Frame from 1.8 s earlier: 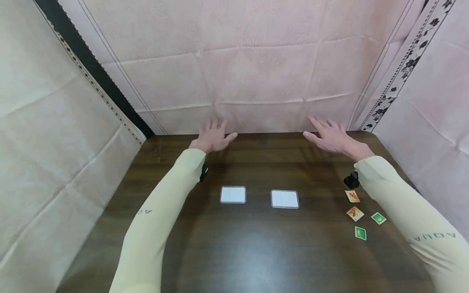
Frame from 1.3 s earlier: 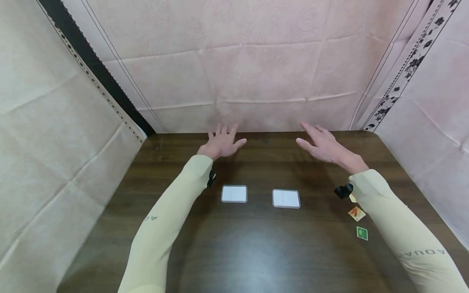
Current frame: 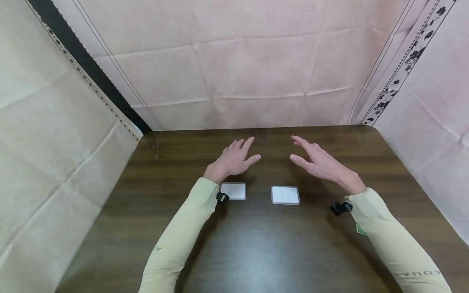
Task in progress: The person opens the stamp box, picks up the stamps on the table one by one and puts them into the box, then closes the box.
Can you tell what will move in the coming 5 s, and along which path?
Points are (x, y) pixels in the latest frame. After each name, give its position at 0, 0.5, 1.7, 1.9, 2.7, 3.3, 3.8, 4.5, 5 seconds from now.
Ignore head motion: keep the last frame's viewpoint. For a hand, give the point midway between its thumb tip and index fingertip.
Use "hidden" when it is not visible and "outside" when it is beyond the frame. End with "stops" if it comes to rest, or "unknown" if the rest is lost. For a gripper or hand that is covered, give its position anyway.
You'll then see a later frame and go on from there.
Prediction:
left hand: (254, 146) (262, 154) (273, 177) (274, 181) (275, 195) (274, 195) unknown
right hand: (289, 147) (289, 153) (287, 176) (287, 182) (283, 194) stops

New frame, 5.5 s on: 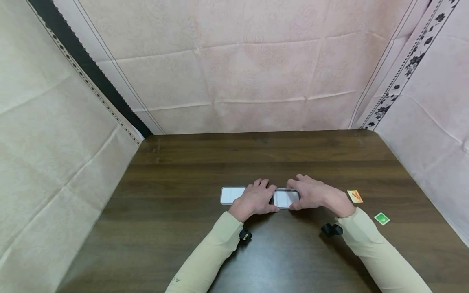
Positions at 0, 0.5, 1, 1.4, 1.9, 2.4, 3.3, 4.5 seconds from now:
clear plastic box lid: (287, 197) (291, 193) (292, 189) (291, 185) (288, 180) (284, 177) (284, 176) (281, 180)
right hand: (287, 199) (289, 195) (291, 192) (290, 188) (287, 182) (282, 178) (282, 177) (279, 181)

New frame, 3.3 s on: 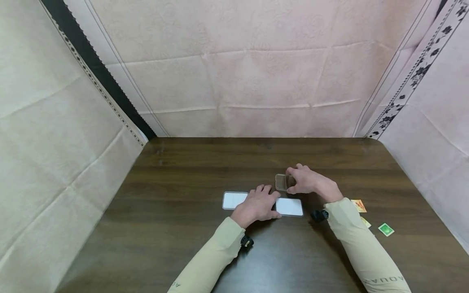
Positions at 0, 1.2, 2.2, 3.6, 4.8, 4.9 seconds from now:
right hand: (285, 183) (282, 186) (283, 186) (272, 182) (249, 189) (248, 189)

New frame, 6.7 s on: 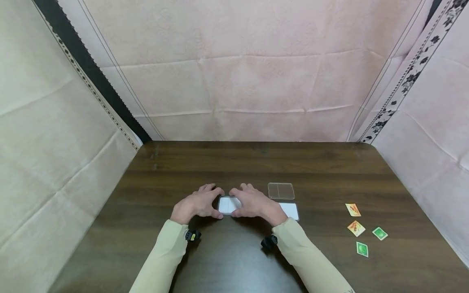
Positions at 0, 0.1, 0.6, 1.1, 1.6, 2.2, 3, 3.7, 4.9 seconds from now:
clear plastic box lid: (231, 205) (231, 205) (231, 205) (230, 204) (231, 204) (231, 204) (234, 203) (237, 197) (237, 187)
right hand: (228, 205) (229, 205) (229, 205) (228, 206) (229, 206) (228, 205) (231, 203) (235, 197) (235, 187)

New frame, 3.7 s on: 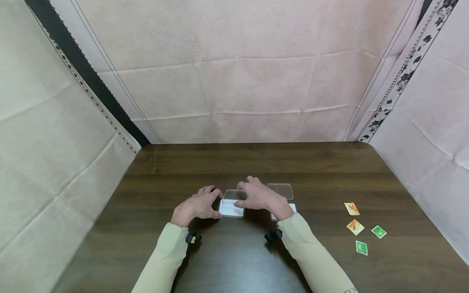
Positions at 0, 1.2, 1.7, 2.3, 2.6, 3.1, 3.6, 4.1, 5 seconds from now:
clear plastic box lid: (236, 199) (236, 188) (234, 187) stops
right hand: (234, 198) (234, 188) stops

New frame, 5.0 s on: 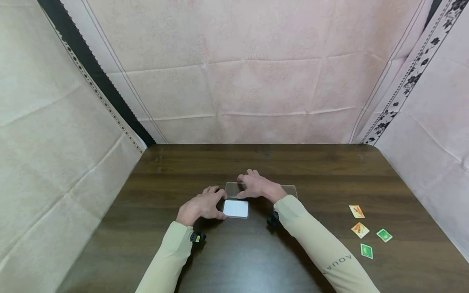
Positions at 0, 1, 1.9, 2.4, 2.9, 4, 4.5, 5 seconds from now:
left hand: (225, 208) (225, 208) (240, 202) (251, 197) (258, 199) (273, 208) (275, 211) (275, 212)
right hand: (235, 189) (253, 183) (286, 183) (306, 181) (323, 180) (346, 196) (350, 202) (352, 205)

